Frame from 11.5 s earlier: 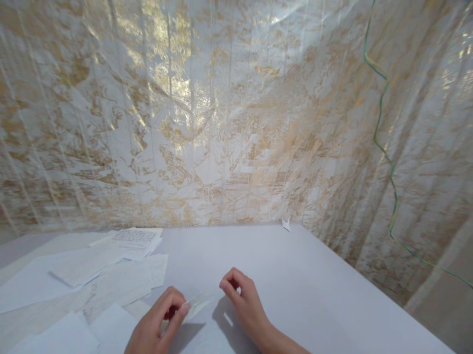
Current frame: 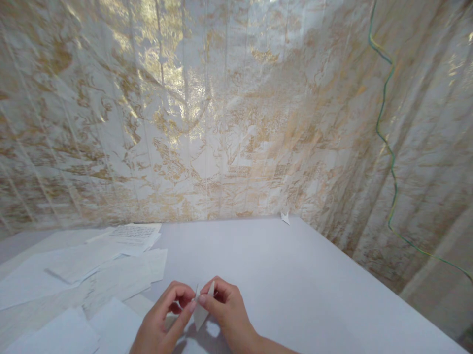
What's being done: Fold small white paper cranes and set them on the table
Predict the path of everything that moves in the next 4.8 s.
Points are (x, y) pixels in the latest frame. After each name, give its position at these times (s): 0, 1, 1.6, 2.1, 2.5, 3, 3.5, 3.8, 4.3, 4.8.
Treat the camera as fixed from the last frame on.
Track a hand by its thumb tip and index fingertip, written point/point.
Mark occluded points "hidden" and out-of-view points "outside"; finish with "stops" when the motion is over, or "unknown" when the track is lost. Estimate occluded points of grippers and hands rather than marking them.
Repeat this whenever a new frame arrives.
small white paper crane: (201, 309) (200, 304) (205, 299) (210, 297) (205, 299) (210, 298) (207, 304) (210, 313) (200, 303) (196, 305)
right hand: (198, 297)/(201, 303) (195, 301)/(191, 305) (198, 297)/(199, 306) (200, 296)/(200, 305) (198, 300)/(196, 303) (199, 297)/(200, 307) (197, 299)/(202, 310) (201, 297)/(202, 306) (204, 289)/(207, 277) (206, 293)/(198, 303)

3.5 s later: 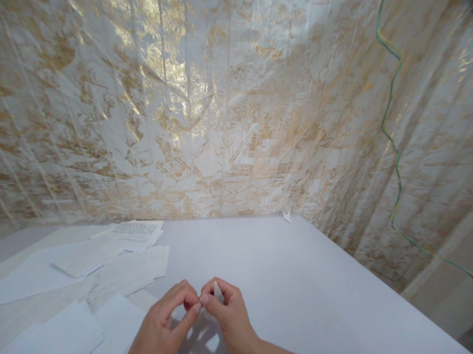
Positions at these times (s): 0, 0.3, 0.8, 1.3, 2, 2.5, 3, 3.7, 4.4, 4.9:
small white paper crane: (209, 300) (212, 309) (202, 299) (198, 301) (196, 304) (200, 304) (200, 299) (199, 289) (203, 301) (198, 304)
left hand: (202, 300)/(192, 321) (201, 303)/(196, 314) (197, 287)/(188, 308) (195, 285)/(185, 307) (197, 289)/(186, 308) (200, 296)/(183, 315) (197, 295)/(183, 315) (197, 293)/(190, 299) (197, 299)/(187, 300) (209, 309)/(205, 322)
right hand: (199, 295)/(204, 306) (203, 293)/(204, 302) (206, 285)/(209, 274) (208, 290)/(200, 299) (199, 299)/(203, 303) (200, 294)/(212, 296) (201, 289)/(207, 283) (202, 290)/(212, 295) (201, 289)/(204, 306) (201, 290)/(202, 312)

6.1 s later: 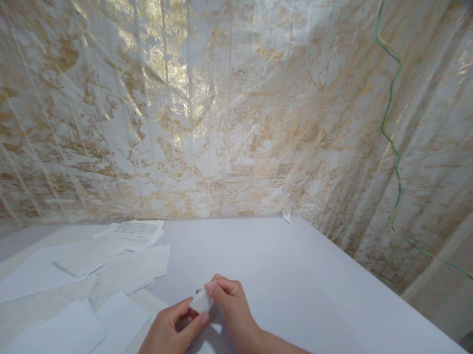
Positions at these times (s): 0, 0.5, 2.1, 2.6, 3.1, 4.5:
small white paper crane: (202, 301) (200, 292) hidden (291, 217) (292, 224) (292, 224)
right hand: (205, 284)/(203, 305) (211, 281)/(211, 272) unknown

